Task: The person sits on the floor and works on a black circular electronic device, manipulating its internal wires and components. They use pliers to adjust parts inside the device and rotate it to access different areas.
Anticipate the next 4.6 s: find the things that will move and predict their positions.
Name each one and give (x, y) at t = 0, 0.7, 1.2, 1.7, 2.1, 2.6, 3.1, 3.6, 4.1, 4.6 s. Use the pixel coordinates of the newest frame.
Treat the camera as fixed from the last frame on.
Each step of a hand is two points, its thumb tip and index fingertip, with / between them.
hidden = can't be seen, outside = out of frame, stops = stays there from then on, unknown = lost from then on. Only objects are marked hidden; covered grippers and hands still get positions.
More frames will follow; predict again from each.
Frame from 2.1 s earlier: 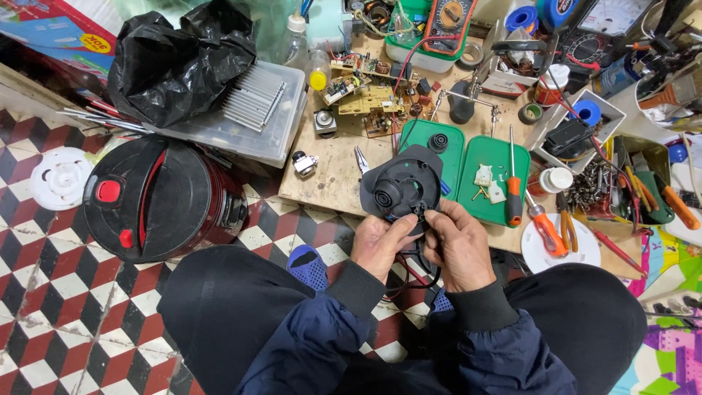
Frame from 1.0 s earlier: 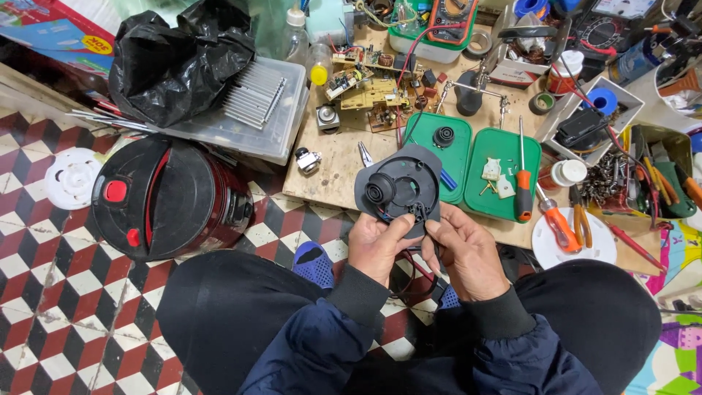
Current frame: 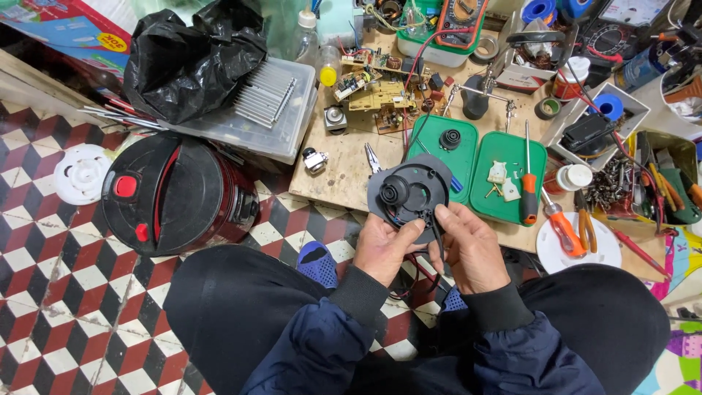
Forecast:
black circular device base with cord: (409, 194) (422, 204) (415, 208) (415, 207) (413, 209) (412, 213) (414, 219) (415, 224) stops
left hand: (420, 224)/(405, 206) (411, 214)/(401, 187) (420, 217)/(407, 195) (413, 216)/(403, 194) (411, 219)/(402, 196) (411, 222)/(404, 196) (412, 234)/(410, 202) (412, 239)/(415, 209) (408, 246)/(410, 216) (414, 243)/(415, 211)
right hand: (442, 211)/(433, 205) (444, 207)/(440, 213) (441, 212)/(432, 217) (441, 209)/(429, 215) (438, 212)/(428, 217) (435, 217)/(425, 217) (434, 217)/(424, 220) (438, 223)/(427, 225) (438, 227)/(427, 226) (441, 225)/(431, 219)

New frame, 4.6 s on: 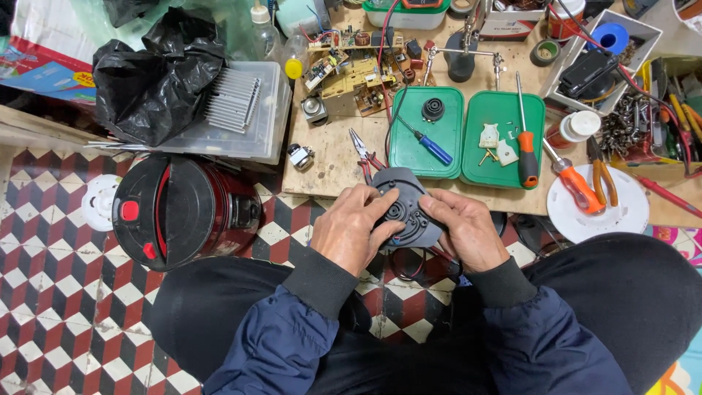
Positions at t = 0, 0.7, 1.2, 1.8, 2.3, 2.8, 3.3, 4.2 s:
black circular device base with cord: (403, 211) (392, 213) (371, 209) (375, 209) stops
left hand: (399, 226)/(396, 193) (393, 210)/(391, 206) (365, 198)/(366, 196) (381, 206)/(370, 197) (377, 210)/(370, 199) (381, 211)/(371, 201) (383, 213)/(370, 201) (383, 217)/(365, 201)
right hand: (427, 202)/(418, 196) (423, 200)/(415, 190) (411, 222)/(405, 221) (403, 224)/(405, 216) (401, 227)/(407, 216) (407, 226)/(410, 216) (405, 225)/(402, 223) (415, 226)/(416, 208)

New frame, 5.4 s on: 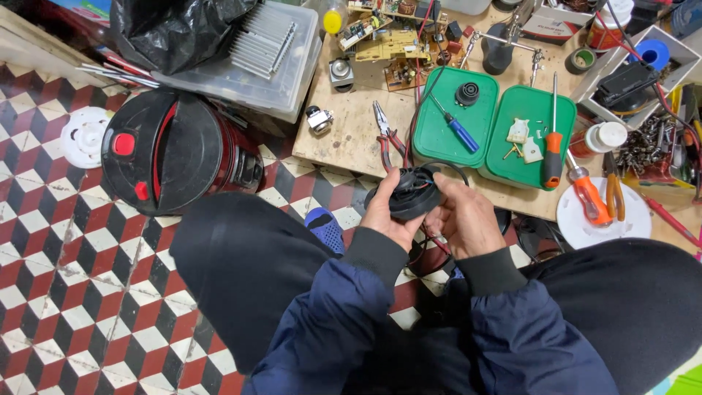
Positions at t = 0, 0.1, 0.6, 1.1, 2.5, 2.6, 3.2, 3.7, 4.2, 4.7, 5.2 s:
black circular device base with cord: (410, 194) (412, 191) (413, 189) (407, 193) (401, 177) (400, 176) (409, 176) (409, 178) (407, 180) (402, 189) (403, 191)
left hand: (396, 162)/(402, 174) (396, 159)/(403, 173) (398, 156)/(403, 172) (399, 165)/(389, 184) (408, 176)/(400, 173) (410, 178)/(401, 173) (411, 182)/(407, 171) (401, 200)/(397, 175) (406, 202)/(397, 174) (410, 179)/(398, 186) (416, 172)/(401, 172)
right hand: (437, 176)/(435, 190) (439, 171)/(438, 185) (438, 173)/(439, 185) (422, 178)/(424, 189) (430, 192)/(427, 177) (428, 193)/(427, 177) (435, 201)/(436, 182) (425, 208)/(428, 190) (430, 209)/(431, 188) (430, 201)/(422, 195) (442, 196)/(430, 197)

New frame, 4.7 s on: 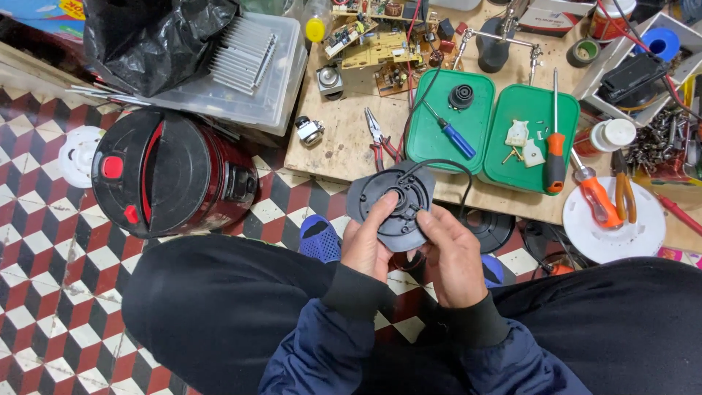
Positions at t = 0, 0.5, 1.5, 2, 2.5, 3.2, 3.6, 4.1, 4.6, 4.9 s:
left hand: (399, 195)/(389, 200) (404, 187)/(391, 186) (396, 190)/(392, 193) (387, 187)/(396, 194) (405, 192)/(396, 185) (413, 209)/(401, 188) (405, 204)/(397, 189) stops
right hand: (422, 215)/(415, 208) (435, 210)/(422, 211) (424, 218)/(412, 212) (432, 212)/(414, 212) (421, 219)/(415, 202) (431, 215)/(422, 195) (430, 217)/(420, 197) (426, 219)/(418, 199) stops

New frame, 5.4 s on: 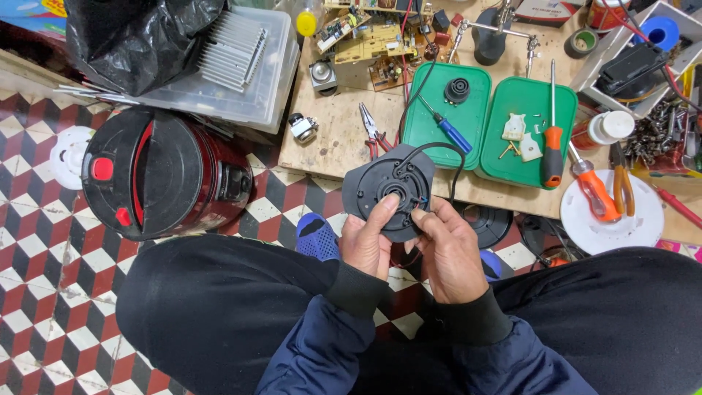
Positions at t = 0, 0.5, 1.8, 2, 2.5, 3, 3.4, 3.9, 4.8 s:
left hand: (397, 195)/(388, 187) (391, 200)/(387, 192) (399, 205)/(387, 186) (399, 204)/(388, 187) (397, 197)/(385, 186) (402, 200)/(389, 186) (401, 203)/(389, 184) (396, 202)/(383, 178) (394, 211)/(381, 179)
right hand: (416, 217)/(413, 199) (414, 216)/(415, 197) (415, 217)/(415, 207) (415, 216)/(416, 207) (413, 215)/(413, 208) (427, 208)/(418, 204) (428, 210)/(422, 205) (425, 211)/(422, 211) (419, 219)/(420, 204)

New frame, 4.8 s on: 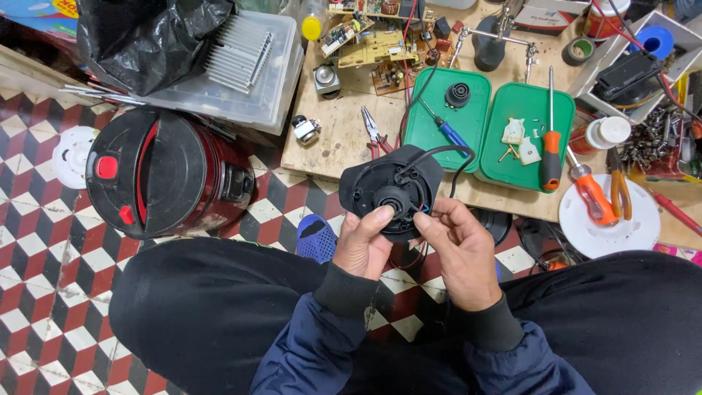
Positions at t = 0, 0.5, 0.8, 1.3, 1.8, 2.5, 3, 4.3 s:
black circular device base with cord: (392, 192) (384, 191) (389, 175) (360, 155) (343, 109) (363, 83) (371, 78) (397, 73)
orange-handled cutting pliers: hidden hidden hidden hidden hidden hidden outside (512, 169)
left hand: (397, 212)/(384, 181) (384, 202)/(377, 191) (386, 190)/(392, 171) (343, 147)/(356, 138) (328, 86)/(332, 91) (348, 57)/(357, 65) (359, 53)/(368, 64) (387, 30)/(398, 54)
right hand: (422, 220)/(422, 205) (414, 216)/(415, 203) (416, 207)/(411, 197) outside outside outside outside (563, 206)/(534, 196)

